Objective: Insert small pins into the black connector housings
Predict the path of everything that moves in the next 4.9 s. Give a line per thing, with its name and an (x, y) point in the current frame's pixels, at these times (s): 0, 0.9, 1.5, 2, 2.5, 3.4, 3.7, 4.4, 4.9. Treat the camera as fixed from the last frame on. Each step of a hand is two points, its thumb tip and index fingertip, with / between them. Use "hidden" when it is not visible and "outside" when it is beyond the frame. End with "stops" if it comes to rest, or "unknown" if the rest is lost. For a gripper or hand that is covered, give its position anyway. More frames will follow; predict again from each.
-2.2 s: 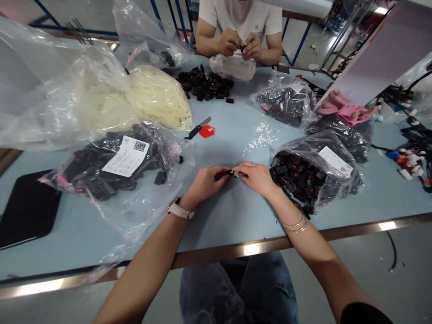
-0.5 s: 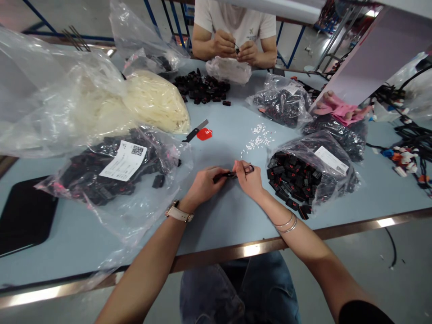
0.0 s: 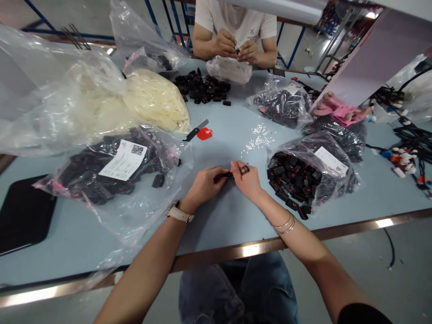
black connector housing: (223, 175) (224, 174) (224, 174) (212, 172) hidden hidden hidden hidden hidden
black connector housing: hidden hidden hidden hidden hidden (260, 166) (231, 175) (226, 174) (227, 173)
small metal-tipped insertion tool: (242, 170) (244, 170) (246, 169) (251, 166) (251, 166) (262, 160) (237, 173) (245, 153) (247, 146)
left hand: (225, 178)/(230, 175) (225, 177)/(230, 174) (226, 177)/(230, 174) (214, 171)/(218, 166) (203, 164)/(202, 160) (229, 180)/(230, 176) (230, 178)/(231, 177) (225, 176)/(229, 172) (225, 176)/(229, 173)
right hand: (231, 164)/(230, 172) (237, 161)/(232, 171) (240, 160)/(235, 172) (248, 155)/(241, 168) (245, 157)/(240, 167) (257, 171)/(254, 158) (232, 178)/(224, 166) (242, 155)/(244, 157) (244, 150)/(247, 153)

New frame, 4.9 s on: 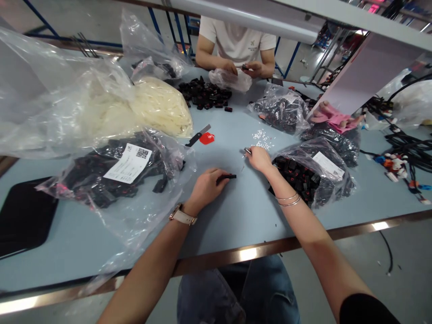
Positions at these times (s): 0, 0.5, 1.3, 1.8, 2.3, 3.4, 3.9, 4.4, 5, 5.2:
small metal-tipped insertion tool: (248, 151) (243, 154) (244, 169) (238, 176) (236, 179) (241, 171) (239, 170) (237, 170) (243, 168) (256, 164)
right hand: (244, 155)/(247, 157) (242, 156)/(244, 157) (238, 174)/(239, 177) (235, 178)/(232, 176) (234, 180)/(229, 178) (233, 174)/(232, 170) (233, 176)/(233, 166) (234, 178)/(232, 166) (231, 176)/(234, 167) (248, 157)/(241, 162)

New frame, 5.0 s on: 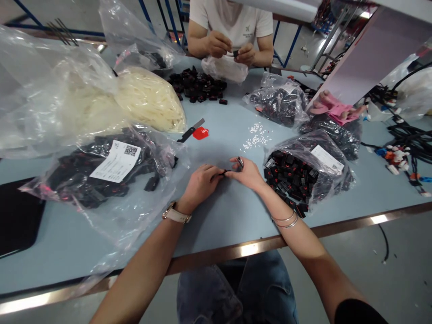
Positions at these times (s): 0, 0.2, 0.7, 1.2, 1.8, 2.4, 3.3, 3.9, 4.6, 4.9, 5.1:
small metal-tipped insertion tool: (239, 164) (252, 159) (240, 169) (239, 169) (237, 167) (238, 169) (238, 167) (241, 166) (243, 166) (249, 160) (256, 155)
left hand: (221, 174)/(224, 175) (221, 175)/(223, 173) (221, 175)/(223, 174) (221, 176)/(222, 175) (220, 176)/(222, 175) (221, 175)/(222, 175) (220, 176)/(221, 176) (220, 176)/(222, 168) (173, 160)/(155, 159) (191, 162)/(174, 150) (199, 164)/(187, 152)
right hand: (227, 172)/(230, 162) (244, 152)/(236, 157) (239, 160)/(231, 169) (234, 162)/(228, 171) (229, 161)/(227, 171) (231, 162)/(225, 171) (229, 161)/(225, 172) (238, 158)/(231, 169) (241, 158)/(233, 168) (248, 155)/(239, 152) (258, 155)/(255, 152)

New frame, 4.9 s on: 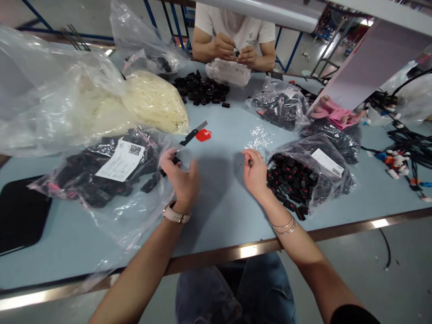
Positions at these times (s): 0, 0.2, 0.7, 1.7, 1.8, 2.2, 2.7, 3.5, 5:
black connector housing: hidden hidden (257, 168) (224, 172) (224, 173) (224, 172) (224, 171) (221, 173) (220, 174)
small metal-tipped insertion tool: (250, 162) (258, 157) (258, 162) (246, 156) (246, 156) (245, 151) (241, 146) (237, 169) (236, 174)
left hand: (194, 163)/(178, 151) (201, 166)/(191, 153) (210, 168)/(210, 160) (223, 176)/(223, 174) stops
right hand: (249, 158)/(240, 154) (259, 158)/(257, 155) (256, 173)/(255, 162) (249, 157)/(244, 153) (247, 157)/(244, 154) (248, 153)/(247, 154) (244, 151)/(243, 152) (226, 170)/(225, 171) (228, 174)/(225, 172)

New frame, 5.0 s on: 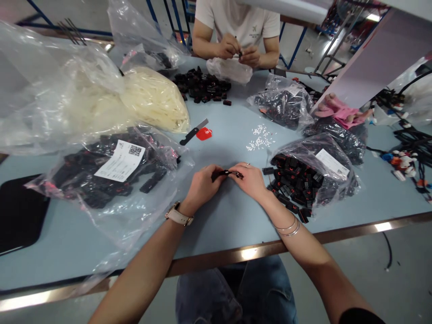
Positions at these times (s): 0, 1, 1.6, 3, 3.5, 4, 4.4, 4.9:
right hand: (229, 175)/(226, 172) (233, 167)/(227, 166) (242, 161)/(235, 170) (225, 168)/(228, 175) (235, 162)/(234, 173) stops

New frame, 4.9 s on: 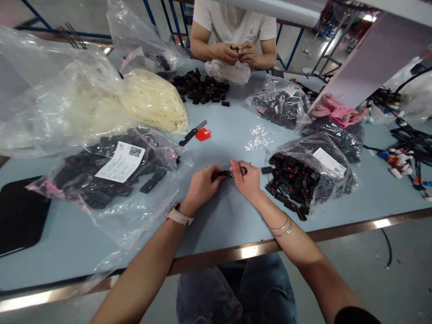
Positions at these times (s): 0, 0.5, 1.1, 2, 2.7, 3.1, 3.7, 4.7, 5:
black connector housing: (221, 174) (220, 174) (220, 174) hidden (180, 169) stops
black connector housing: (267, 170) (267, 170) (267, 170) hidden (261, 163) (223, 174) stops
small metal-tipped insertion tool: (238, 171) (236, 172) (239, 171) (255, 164) (263, 161) (245, 167) (253, 147) (245, 140) (238, 165)
left hand: (222, 176)/(222, 175) (221, 177)/(222, 176) (222, 177)/(221, 176) (181, 162)/(181, 154) (217, 172)/(218, 171) (227, 177)/(227, 173) (227, 182)/(225, 179) (226, 182)/(225, 179) (223, 179)/(225, 176)
right hand: (232, 162)/(231, 173) (227, 165)/(231, 177) (234, 161)/(233, 173) (255, 151)/(247, 164) (259, 168)/(257, 160) (234, 167)/(234, 168) (254, 148)/(253, 149) (242, 144)/(244, 149) (227, 170)/(226, 173)

